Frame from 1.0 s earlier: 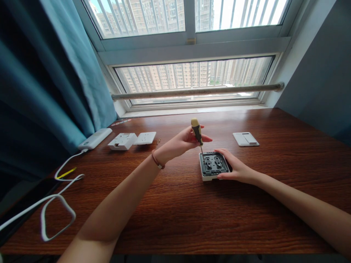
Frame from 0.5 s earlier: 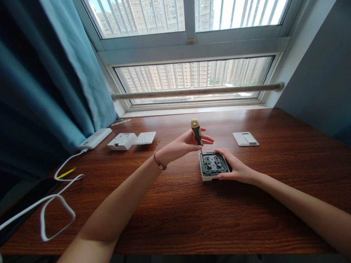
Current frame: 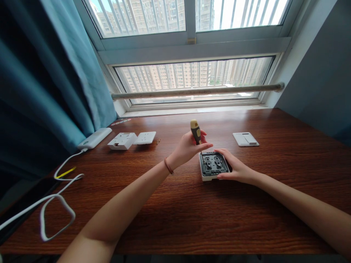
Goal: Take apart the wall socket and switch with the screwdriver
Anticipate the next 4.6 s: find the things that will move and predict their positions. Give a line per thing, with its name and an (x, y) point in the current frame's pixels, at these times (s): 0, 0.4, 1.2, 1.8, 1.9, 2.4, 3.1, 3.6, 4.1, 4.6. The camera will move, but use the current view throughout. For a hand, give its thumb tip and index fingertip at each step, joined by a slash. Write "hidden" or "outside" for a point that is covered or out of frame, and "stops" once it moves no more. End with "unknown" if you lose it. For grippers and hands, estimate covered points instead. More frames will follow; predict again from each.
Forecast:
yellow and black screwdriver: (196, 136) (201, 136) (190, 161) (192, 160) (192, 160) (191, 163) (189, 161) (201, 130) (208, 135) (209, 135)
small metal screw: hidden hidden hidden hidden hidden (168, 146) (156, 144) hidden hidden hidden
left hand: (213, 146)/(208, 137) (210, 149)/(211, 138) (200, 163)/(197, 164) (205, 164)/(201, 166) (204, 164)/(201, 166) (200, 164)/(197, 165) (197, 164)/(195, 166) (210, 137)/(207, 132) (220, 145)/(215, 138) (222, 147)/(215, 139)
right hand: (218, 177)/(214, 151) (218, 177)/(214, 151) (206, 162)/(206, 163) (205, 159)/(204, 161) (205, 158)/(205, 160) (163, 141)/(165, 141) (169, 129)/(175, 135) (229, 154)/(222, 148) (224, 180)/(219, 150) (224, 179)/(219, 149)

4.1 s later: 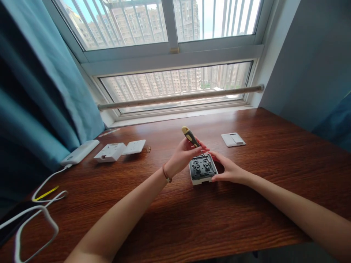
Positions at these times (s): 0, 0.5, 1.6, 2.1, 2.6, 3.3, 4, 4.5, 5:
yellow and black screwdriver: (192, 140) (193, 140) (209, 138) (208, 137) (203, 138) stops
left hand: (203, 149)/(199, 142) (205, 150)/(199, 143) (217, 149)/(209, 143) (213, 144)/(215, 134) (213, 145)/(209, 139) (212, 145)/(210, 137) (211, 145)/(210, 133) (211, 145)/(206, 131) (211, 145)/(205, 129)

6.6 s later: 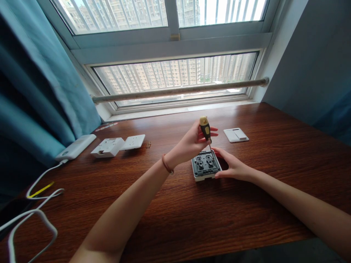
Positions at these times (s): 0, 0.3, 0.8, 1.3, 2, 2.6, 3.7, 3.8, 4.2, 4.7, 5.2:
yellow and black screwdriver: (206, 132) (206, 132) (206, 132) (206, 135) (183, 159) (186, 161) (184, 156) (167, 145) (145, 143) (146, 143) (203, 177)
small metal screw: hidden hidden hidden hidden hidden hidden (198, 159) (178, 144) hidden hidden hidden
left hand: (214, 142)/(214, 122) (215, 142)/(208, 122) (214, 141)/(209, 119) (218, 146)/(211, 127) (192, 154)/(185, 157) (197, 159)/(191, 160) (198, 159)/(192, 165) (177, 146)/(173, 151) (151, 148)/(147, 149) (152, 148)/(147, 148) (211, 193)/(216, 171)
right hand: (215, 178)/(210, 148) (215, 177)/(209, 150) (214, 176)/(209, 150) (214, 177)/(209, 151) (217, 157)/(214, 155) (214, 157)/(214, 160) (214, 165)/(213, 159) (217, 161)/(215, 154) (217, 160)/(216, 154) (216, 162)/(216, 154) (218, 164)/(212, 157)

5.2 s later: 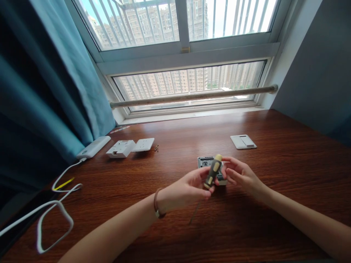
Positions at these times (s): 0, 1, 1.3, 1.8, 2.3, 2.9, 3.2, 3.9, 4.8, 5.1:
yellow and black screwdriver: (211, 178) (233, 161) (231, 161) stops
dark grey switch mechanism: (207, 164) (207, 164) (207, 164) (212, 170) (211, 170) (212, 179) (230, 152) (255, 156) (254, 158) (253, 158)
white switch back box: (219, 182) (219, 182) (219, 182) (214, 183) (212, 184) (203, 175) (211, 171) stops
left hand: (217, 196)/(222, 176) (207, 183)/(204, 157) (208, 186)/(204, 160) (207, 189)/(202, 159) (206, 188)/(201, 157) (211, 207)/(198, 159) (211, 189)/(200, 151) (208, 184)/(203, 156) (208, 185)/(205, 156) (209, 188)/(203, 155)
right hand: (224, 170)/(218, 162) (226, 158)/(227, 155) (224, 157)/(225, 155) (220, 169)/(219, 151) (218, 185)/(216, 153) (219, 193)/(214, 160) (238, 164)/(236, 135) (268, 166)/(251, 145) (267, 169)/(248, 144) (257, 167)/(242, 143)

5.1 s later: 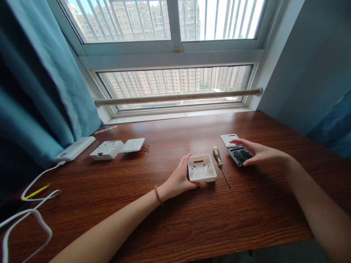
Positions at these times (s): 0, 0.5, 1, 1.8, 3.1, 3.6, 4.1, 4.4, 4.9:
dark grey switch mechanism: (241, 156) (243, 158) (243, 158) (243, 158) (243, 158) (240, 159) (238, 156) (235, 151) (197, 171)
white switch back box: (201, 169) (202, 176) (206, 176) (94, 170) (93, 168) (99, 161) (94, 165) stops
left hand: (200, 186)/(194, 154) (204, 202)/(193, 161) (216, 213)/(209, 164) (111, 176)/(75, 173) (104, 174)/(80, 170) (111, 168)/(89, 166) (126, 165)/(96, 152) (179, 173)/(170, 150) (202, 187)/(198, 158)
right hand: (244, 164)/(231, 142) (212, 187)/(207, 155) (208, 185)/(216, 154) (215, 167)/(215, 150) (235, 142)/(238, 133) (233, 144)/(234, 137) (229, 156)/(238, 144) (225, 154)/(236, 137) (189, 173)/(199, 157)

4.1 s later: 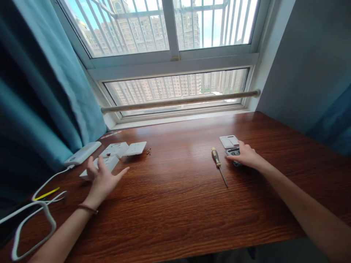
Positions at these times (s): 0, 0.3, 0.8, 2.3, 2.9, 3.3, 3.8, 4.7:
dark grey switch mechanism: (234, 156) (229, 151) (192, 170) (200, 172) (199, 171) stops
white switch rocker cover: (234, 141) (234, 141) (234, 141) (232, 139) (196, 170) (195, 172) stops
left hand: (128, 167)/(102, 155) (177, 173)/(168, 152) (200, 186)/(195, 158) (199, 190)/(196, 164) (199, 179)/(193, 160) (192, 167)/(188, 164) (196, 174)/(192, 167) (196, 170)/(192, 168)
right hand: (227, 156)/(236, 144) (222, 154)/(233, 138) (187, 173)/(197, 158) (235, 145)/(229, 134) (202, 185)/(198, 156) (199, 184)/(195, 157) (201, 172)/(204, 155) (199, 178)/(202, 162)

